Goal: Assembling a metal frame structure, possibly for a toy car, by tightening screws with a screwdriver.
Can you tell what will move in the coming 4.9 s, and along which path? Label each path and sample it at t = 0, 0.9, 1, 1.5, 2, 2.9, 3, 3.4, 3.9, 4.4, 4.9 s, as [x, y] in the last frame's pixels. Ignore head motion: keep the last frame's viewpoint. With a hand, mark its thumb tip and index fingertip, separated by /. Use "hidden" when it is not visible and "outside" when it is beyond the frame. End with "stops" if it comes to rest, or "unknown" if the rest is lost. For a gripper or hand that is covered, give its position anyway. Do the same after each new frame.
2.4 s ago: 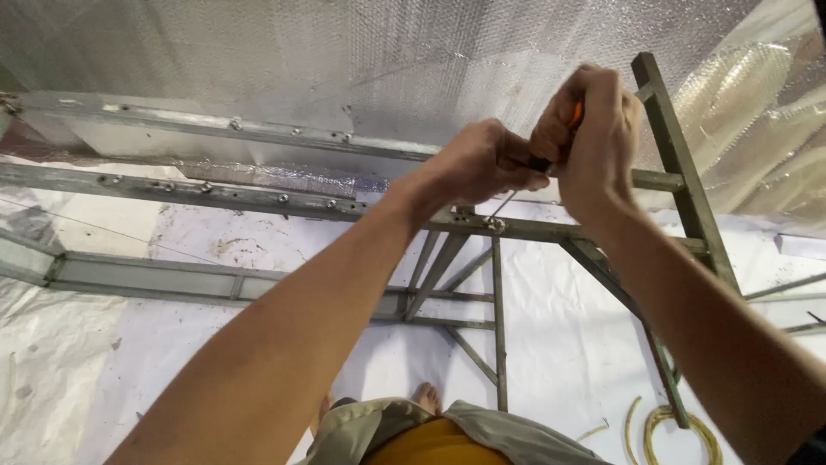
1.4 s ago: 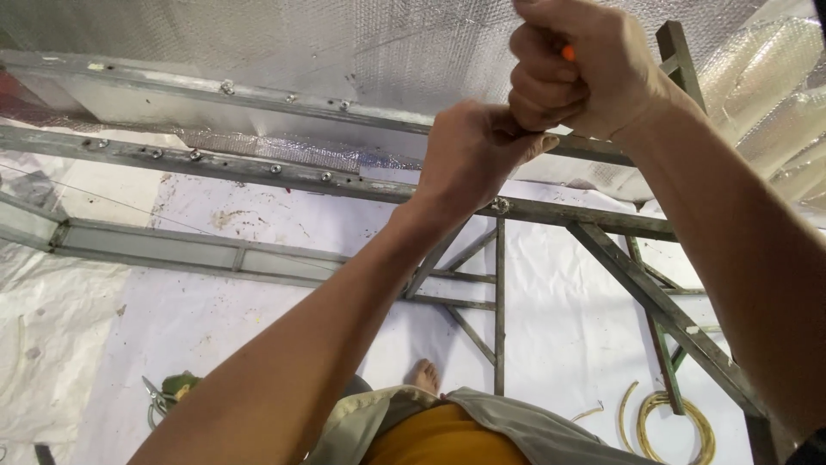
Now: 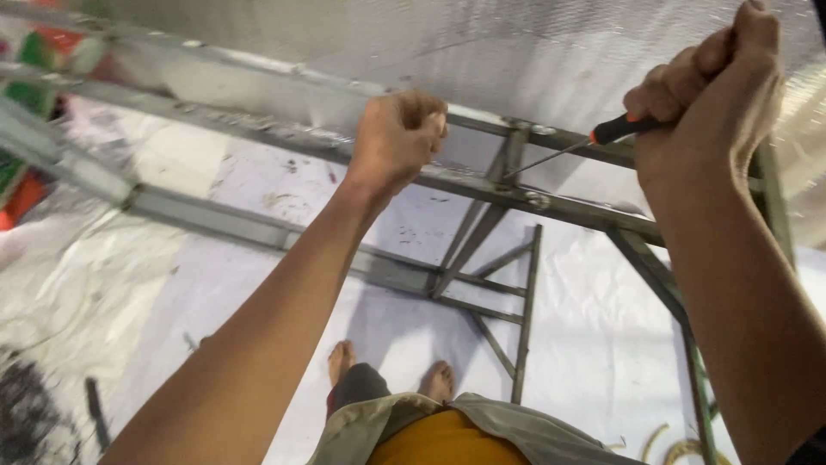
black and orange screwdriver: [609, 132] [326, 101] [302, 94] [261, 73] [258, 71] [265, 72] [261, 74] [264, 80] [253, 58] [291, 43] [287, 41]
left hand: [437, 116]/[450, 119] [326, 159]/[327, 132] [324, 160]/[323, 138] [337, 161]/[341, 147] [338, 159]/[341, 150] [336, 159]/[340, 151] [337, 160]/[340, 149] [337, 160]/[340, 149] [333, 158]/[340, 146] [317, 68]/[322, 72] [318, 78]/[327, 79]
right hand: [744, 6]/[716, 63] outside/[363, 50] outside/[338, 46] outside/[293, 23] outside/[292, 17] outside/[298, 17] outside/[295, 20] outside/[298, 24] outside outside outside

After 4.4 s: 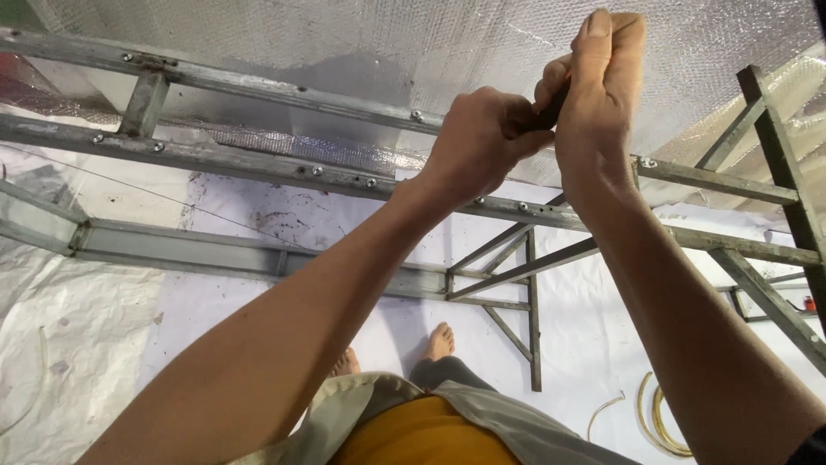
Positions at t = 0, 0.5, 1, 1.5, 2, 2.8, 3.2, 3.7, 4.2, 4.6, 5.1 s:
black and orange screwdriver: [545, 119] [547, 118] [543, 135] [561, 151] [547, 143] [554, 147] [539, 153] [517, 156] [552, 167] [548, 142] [617, 176]
left hand: [555, 138]/[547, 140] [544, 146]/[541, 144] [549, 154]/[562, 147] [574, 179]/[569, 172] [549, 167]/[527, 175] [464, 222]/[446, 217] stops
right hand: [602, 18]/[582, 46] [578, 32]/[554, 83] [649, 14]/[586, 76] [698, 38]/[620, 104] [573, 48]/[563, 112] [669, 40]/[615, 85] [560, 68]/[547, 127] [519, 159]/[556, 159] [544, 168]/[572, 185] [544, 157]/[560, 153] [625, 182]/[610, 178]

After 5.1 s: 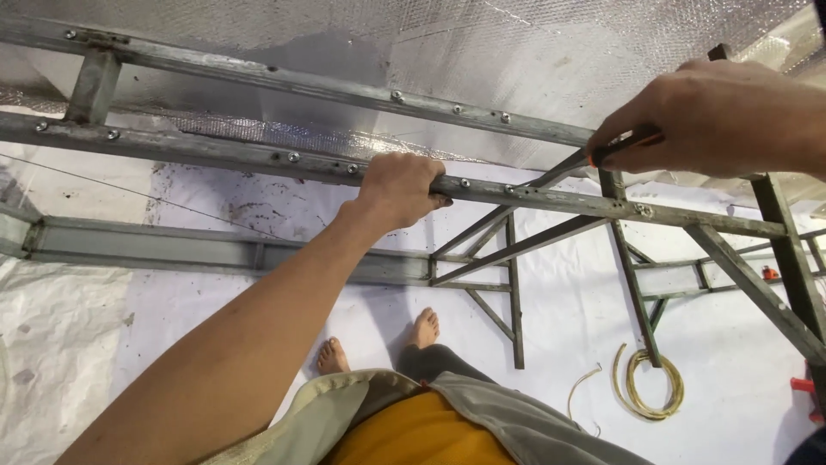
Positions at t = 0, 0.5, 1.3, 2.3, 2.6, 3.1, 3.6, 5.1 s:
right hand: [610, 159]/[595, 156] [608, 163]/[588, 153] [585, 169]/[584, 166] [592, 172]/[592, 165] [611, 179]/[595, 170] [609, 176]/[601, 167] [602, 169]/[603, 166] [597, 169]/[601, 158]

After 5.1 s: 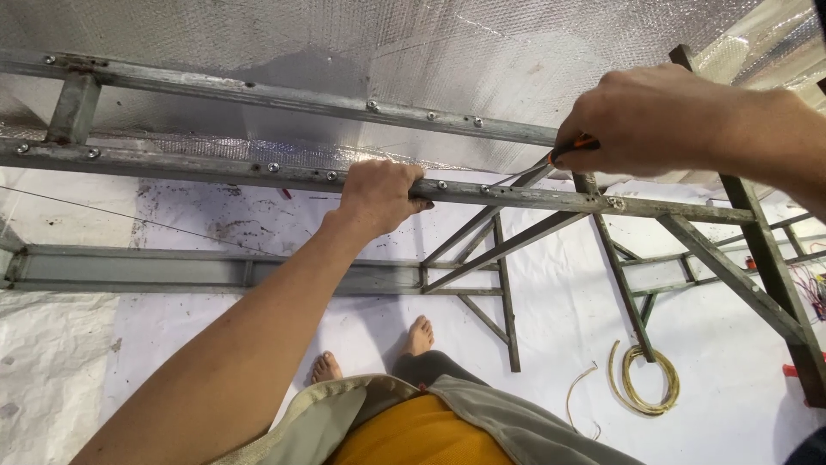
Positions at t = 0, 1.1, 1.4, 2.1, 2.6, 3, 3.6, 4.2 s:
black and orange screwdriver: [563, 154] [536, 120] [566, 148] [542, 138] [561, 136] [576, 161] [554, 152] [577, 176]
right hand: [560, 165]/[564, 155] [535, 132]/[551, 128] [565, 149]/[562, 150] [540, 152]/[572, 155] [547, 133]/[580, 164] [566, 150]/[573, 196] [551, 168]/[571, 176] [570, 162]/[567, 193]

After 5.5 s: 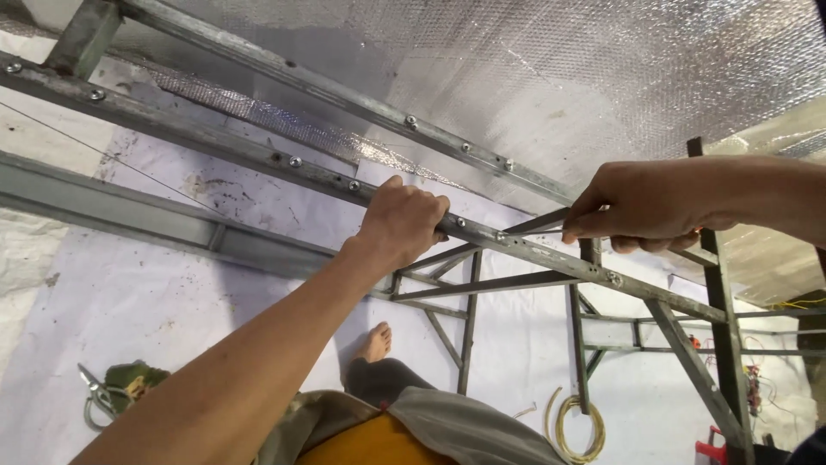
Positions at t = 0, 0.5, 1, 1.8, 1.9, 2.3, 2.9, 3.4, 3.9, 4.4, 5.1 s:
black and orange screwdriver: [581, 229] [598, 251] [582, 231] [595, 233] [597, 238] [578, 212] [575, 209] [582, 220] [599, 230] stops
right hand: [575, 231]/[563, 248] [591, 240]/[573, 269] [584, 245]/[582, 245] [589, 240]/[629, 274] [594, 243]/[602, 280] [627, 212]/[620, 219] [600, 220]/[594, 205] [586, 219]/[628, 240] [601, 219]/[629, 270] [602, 222]/[632, 272] [599, 232]/[630, 275]

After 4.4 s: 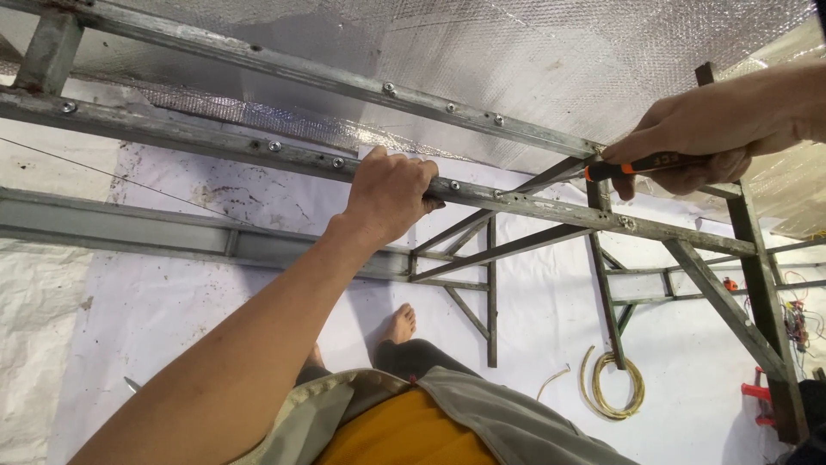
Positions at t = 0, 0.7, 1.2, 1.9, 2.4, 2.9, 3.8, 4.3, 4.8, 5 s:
black and orange screwdriver: [601, 171] [598, 173] [584, 152] [584, 143] [584, 163] [577, 153] [561, 161] [566, 162] [567, 142] [575, 141]
left hand: [442, 204]/[418, 194] [446, 206]/[417, 196] [438, 202]/[419, 197] [437, 202]/[423, 193] [439, 205]/[420, 194] [437, 201]/[420, 197] [438, 203]/[423, 194] [547, 193]/[560, 180] [546, 171]/[552, 168] [548, 170]/[556, 163]
right hand: [603, 157]/[640, 206] [599, 168]/[639, 209] [601, 161]/[603, 145] [615, 156]/[617, 139] [602, 175]/[606, 160] [629, 159]/[584, 134] [608, 145]/[575, 148] [606, 163]/[573, 154] [566, 83]/[563, 35] outside/[596, 55]

